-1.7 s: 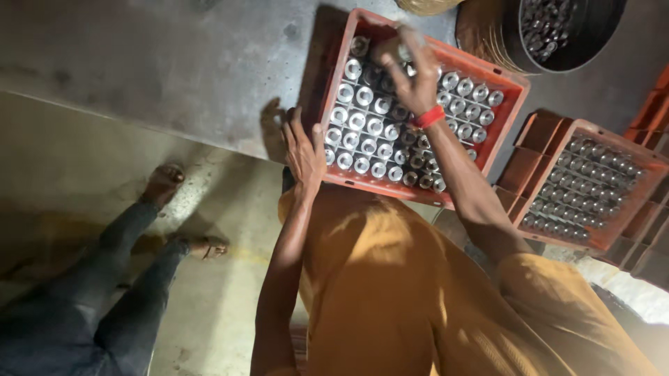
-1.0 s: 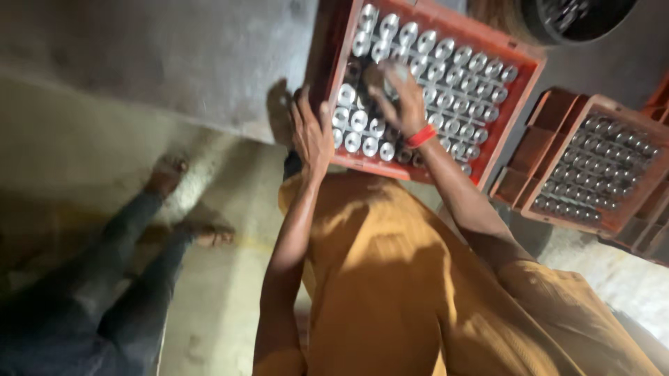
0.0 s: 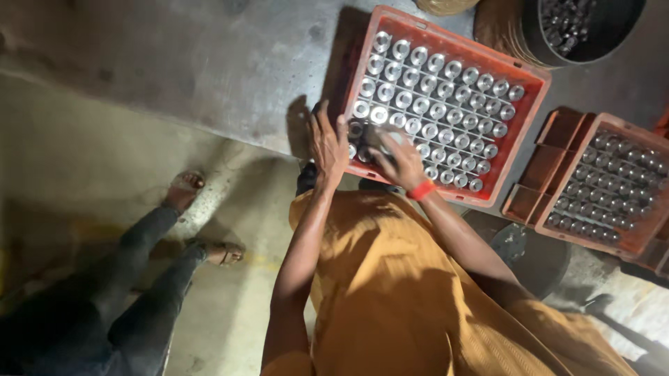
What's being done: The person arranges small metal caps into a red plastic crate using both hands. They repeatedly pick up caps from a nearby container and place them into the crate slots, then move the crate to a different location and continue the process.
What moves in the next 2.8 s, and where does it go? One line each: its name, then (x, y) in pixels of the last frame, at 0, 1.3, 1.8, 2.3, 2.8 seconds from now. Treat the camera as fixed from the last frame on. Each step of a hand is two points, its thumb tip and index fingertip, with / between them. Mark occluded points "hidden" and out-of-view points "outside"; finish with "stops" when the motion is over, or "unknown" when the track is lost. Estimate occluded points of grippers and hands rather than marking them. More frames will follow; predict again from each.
small metal can: (383, 141) (375, 133) (395, 111) (431, 61) (403, 46)
left hand: (341, 116)/(326, 100) (330, 120)/(319, 113) (330, 119)/(324, 113) stops
right hand: (381, 150)/(394, 125) (373, 144)/(383, 120) (390, 121)/(406, 100) (423, 70)/(459, 46) (391, 43)/(407, 35)

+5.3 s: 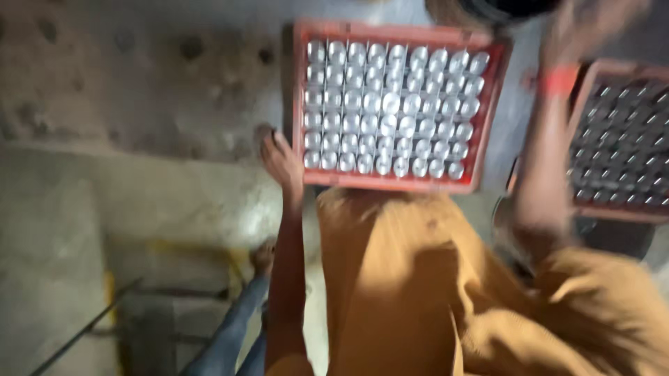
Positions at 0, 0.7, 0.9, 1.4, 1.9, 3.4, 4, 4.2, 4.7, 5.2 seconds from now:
shiny metal cylinder: (316, 52) (316, 52) (319, 50) (318, 78) (319, 56) stops
shiny metal cylinder: (336, 53) (340, 52) (341, 51) (379, 66) (339, 58) stops
shiny metal cylinder: (314, 99) hidden hidden hidden hidden (322, 100) (314, 114) (317, 100) stops
shiny metal cylinder: (333, 100) (333, 100) (333, 100) (333, 100) (333, 100) (340, 102) (347, 114) (337, 103) stops
left hand: (278, 131)/(273, 127) (322, 57)/(312, 29) (333, 51)/(312, 25) (302, 55)/(300, 41) (322, 87)/(321, 70) (329, 104)/(318, 89) (331, 121)/(320, 98) (324, 133)/(328, 111) (326, 118)/(328, 94) (327, 119)/(312, 106)

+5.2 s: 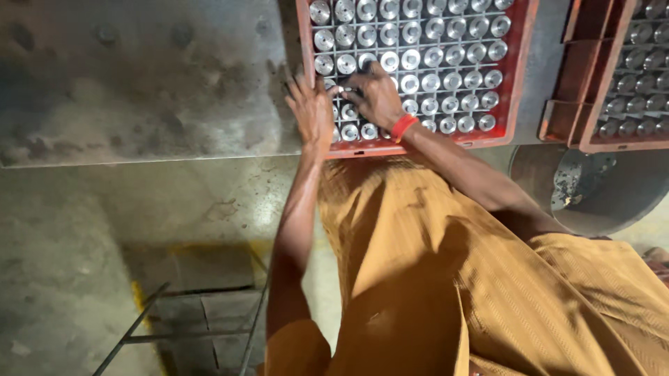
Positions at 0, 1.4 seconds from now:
shiny metal cylinder: (349, 112) (380, 114)
left hand: (336, 86)/(317, 74) (323, 119)/(317, 110)
right hand: (346, 93)/(352, 87) (386, 106)/(384, 93)

